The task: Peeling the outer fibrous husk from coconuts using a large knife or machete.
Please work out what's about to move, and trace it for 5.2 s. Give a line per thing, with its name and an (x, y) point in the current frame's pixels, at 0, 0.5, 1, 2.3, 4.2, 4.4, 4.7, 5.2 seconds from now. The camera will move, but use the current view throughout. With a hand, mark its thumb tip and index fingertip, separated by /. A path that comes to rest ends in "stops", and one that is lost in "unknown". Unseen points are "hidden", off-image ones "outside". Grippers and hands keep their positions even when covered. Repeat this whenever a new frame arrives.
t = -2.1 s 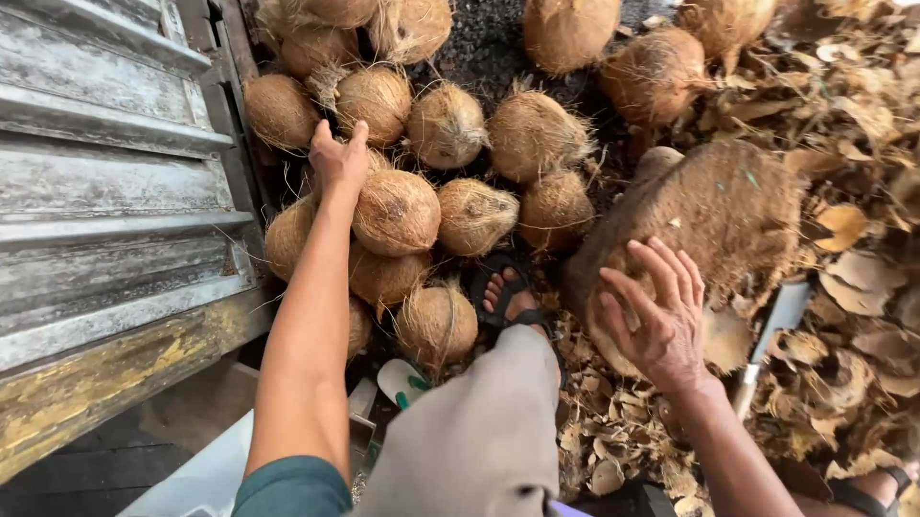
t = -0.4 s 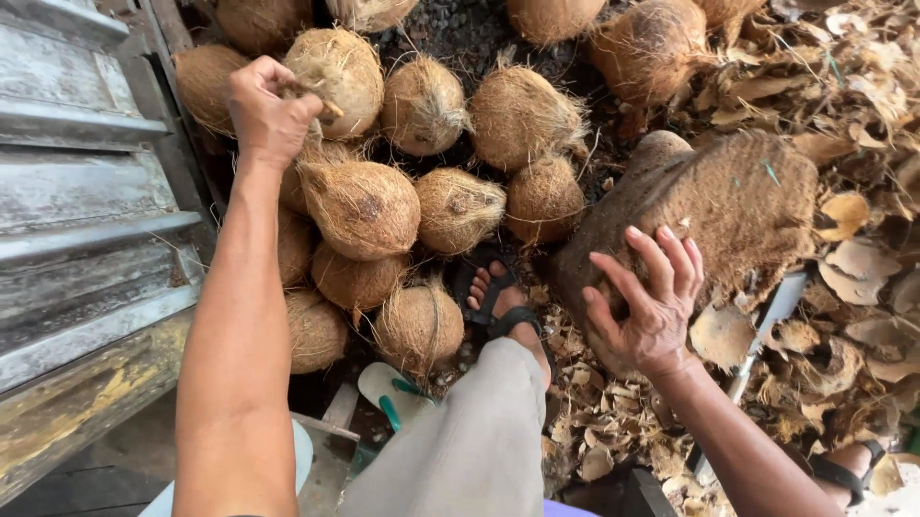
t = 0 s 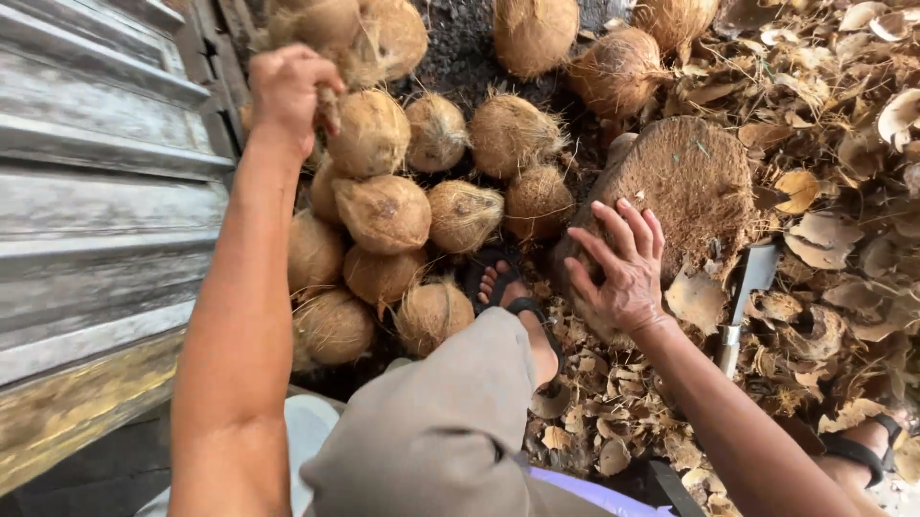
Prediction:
brown fibrous coconut: (368, 134) (355, 96) (362, 116) (636, 269) hidden hidden (611, 264) (648, 256)
long-handled cleaver knife: (736, 327) (736, 327) (736, 327) (736, 327) hidden hidden (716, 314) (728, 343)
left hand: (337, 86)/(332, 85) (361, 98)/(369, 122) (387, 112)/(314, 102) (679, 326)/(654, 252) unknown
right hand: (568, 261)/(571, 228) (567, 258)/(572, 227) (575, 267)/(576, 237) (699, 340)/(714, 331) (562, 263)/(562, 252) (547, 266)/(545, 254) (688, 313)/(694, 317) (698, 346)/(703, 371)

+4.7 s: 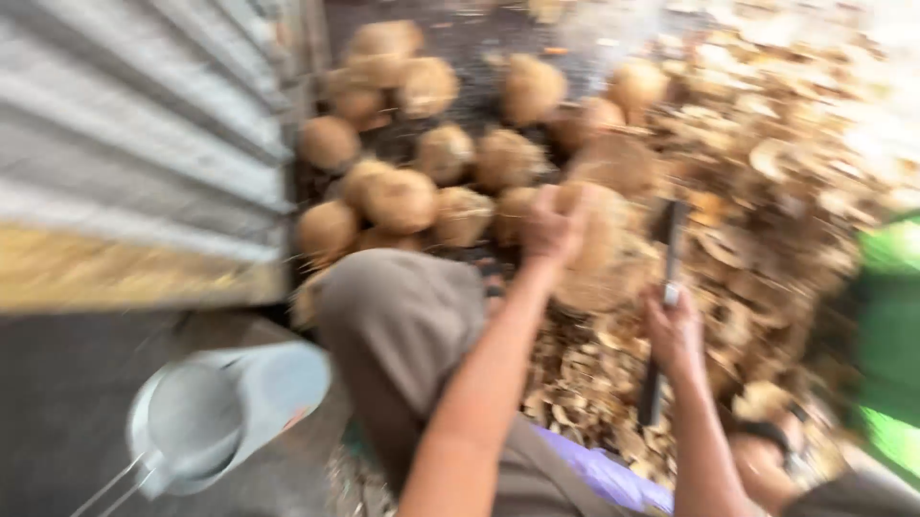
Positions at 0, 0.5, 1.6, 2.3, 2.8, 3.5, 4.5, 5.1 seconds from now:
brown fibrous coconut: (586, 225) (617, 222) (605, 236) (591, 225) (590, 221) (586, 215) (608, 206) (622, 222)
long-handled cleaver knife: (670, 292) (664, 285) (721, 294) (620, 290) (700, 298) (681, 302) stops
tuft of coconut husk fibre: hidden hidden hidden hidden hidden hidden (631, 283) (593, 327)
left hand: (590, 196)/(573, 197) (634, 182)/(601, 175) (619, 208)/(609, 192) (616, 203)/(595, 176) (604, 189)/(598, 173) (603, 170)/(591, 156) (642, 177)/(607, 158) (663, 228)/(634, 184)
right hand: (648, 289)/(653, 296) (644, 289)/(646, 310) (690, 280)/(688, 311) (603, 299)/(600, 312) (685, 289)/(679, 309) (606, 245)/(603, 250) (624, 313)/(633, 328) (602, 343)/(595, 364)

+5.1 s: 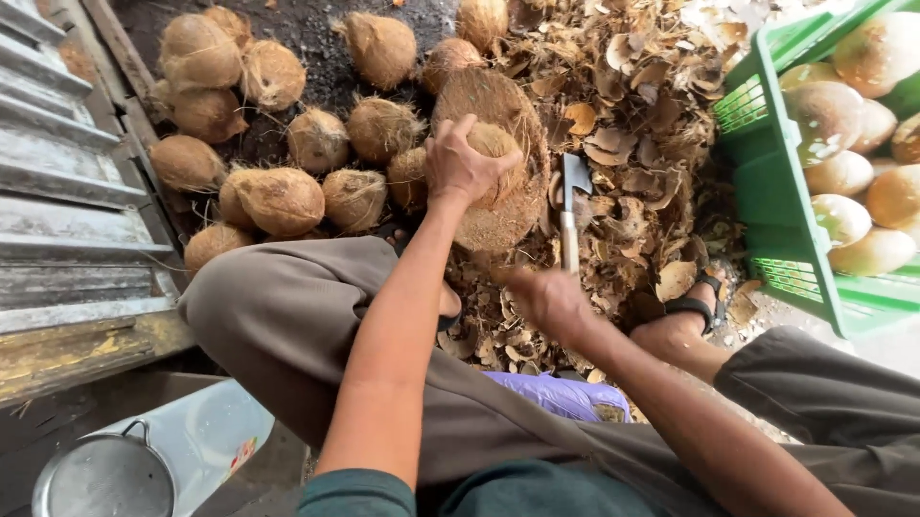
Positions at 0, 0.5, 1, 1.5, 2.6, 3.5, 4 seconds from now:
brown fibrous coconut: (484, 164) (476, 162) (469, 155) (461, 164) (490, 175) stops
long-handled cleaver knife: (568, 218) (568, 218) (568, 218) (568, 218) (564, 219) (566, 222) (597, 202)
tuft of coconut husk fibre: (492, 270) (609, 283) hidden hidden hidden hidden hidden
left hand: (519, 156)/(482, 125) (507, 151)/(463, 122) (493, 146)/(452, 121) (473, 138)/(444, 112) (510, 136)/(471, 137) (511, 131)/(483, 141) (509, 130)/(481, 141)
right hand: (503, 281)/(507, 303) (624, 291)/(620, 288) outside (549, 256)/(575, 238) (548, 223)/(549, 235) (551, 225)/(555, 248) (574, 202)/(570, 231)

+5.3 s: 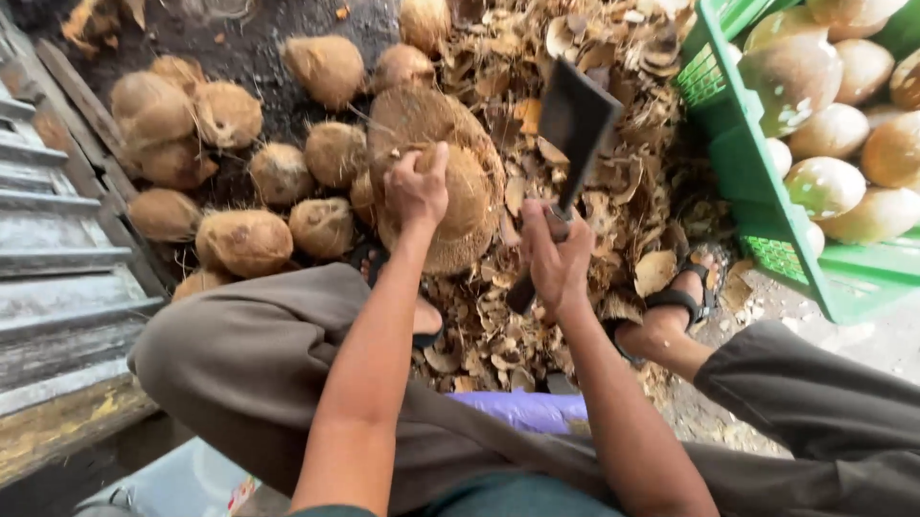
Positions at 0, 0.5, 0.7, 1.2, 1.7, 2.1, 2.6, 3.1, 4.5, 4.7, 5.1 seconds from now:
brown fibrous coconut: (448, 191) (452, 191) (450, 189) (445, 190) (449, 186) (450, 188) (448, 197) (449, 187) (446, 190) (450, 197) (468, 193)
long-handled cleaver knife: (562, 204) (541, 222) (549, 217) (568, 209) (570, 213) (563, 219) (512, 247) (538, 218) (514, 242) (531, 231) (539, 235)
left hand: (448, 147)/(430, 157) (453, 147)/(433, 158) (446, 147)/(429, 156) (445, 148)/(426, 157) (449, 144)/(427, 154) (454, 144)/(432, 155) (449, 155)/(432, 163) (449, 144)/(427, 155) (451, 145)/(423, 152) (461, 162)/(428, 166) (508, 218)/(458, 149)
right hand: (530, 203)/(523, 252) (506, 223)/(509, 249) (522, 218)/(527, 248) (534, 204)/(530, 243) (538, 205)/(532, 235) (530, 210)/(521, 237) (491, 250)/(505, 273) (508, 221)/(512, 250) (490, 254)/(496, 269) (511, 241)/(517, 248) (521, 246)/(525, 242)

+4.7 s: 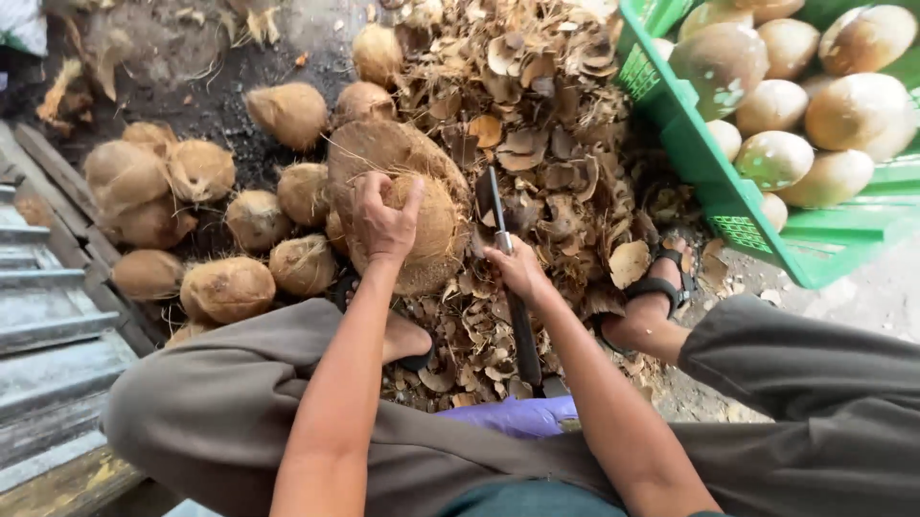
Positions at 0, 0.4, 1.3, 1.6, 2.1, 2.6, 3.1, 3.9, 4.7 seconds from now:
long-handled cleaver knife: (503, 240) (513, 242) (500, 264) (539, 217) (491, 242) (487, 240) (515, 222) (537, 220) (518, 241)
left hand: (422, 183)/(392, 191) (475, 230)/(418, 171) (413, 190)/(402, 184) (408, 173)/(401, 176) (409, 180)/(403, 187) (410, 180)/(401, 185) (412, 175)/(399, 180) (411, 186)/(399, 190) (416, 190)/(399, 186)
right hand: (485, 251)/(493, 258) (496, 255)/(501, 251) (478, 270)/(488, 289) (509, 217)/(505, 252) (467, 252)/(476, 281) (464, 242)/(474, 271) (481, 219)/(488, 273) (505, 216)/(512, 254) (497, 242)/(507, 255)

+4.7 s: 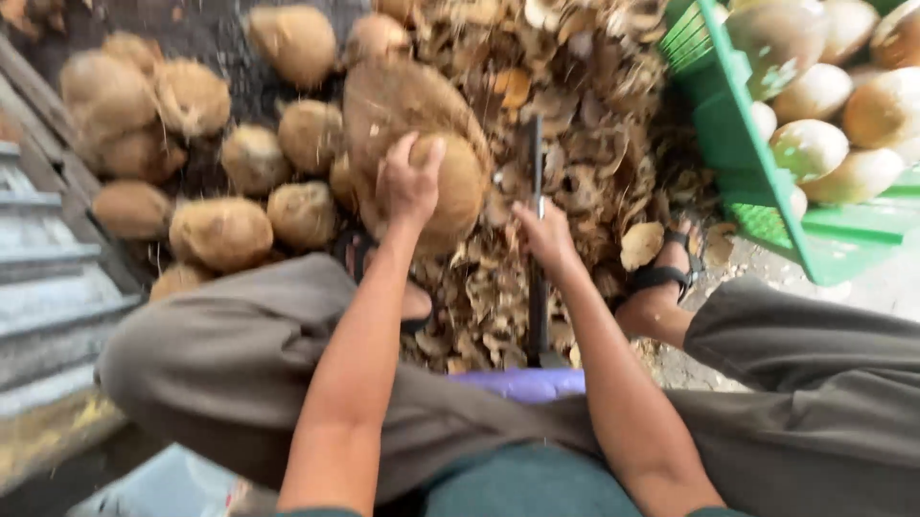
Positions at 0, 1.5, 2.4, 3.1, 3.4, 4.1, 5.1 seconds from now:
brown fibrous coconut: (440, 180) (441, 176) (447, 179) (439, 173) (447, 175) (429, 183) (420, 202)
long-handled cleaver knife: (538, 205) (530, 199) (509, 212) (504, 210) (535, 195) (502, 219) (506, 235)
left hand: (440, 140)/(419, 133) (441, 140)/(424, 142) (449, 149)/(424, 145) (442, 131)/(423, 134) (445, 134)/(429, 135) (416, 146)/(405, 135) (418, 167)/(382, 175)
right hand: (516, 205)/(524, 220) (503, 198)/(513, 229) (490, 219)/(503, 241) (480, 214)/(497, 236) (504, 193)/(510, 223) (482, 229)/(492, 244) (488, 239)/(501, 260)

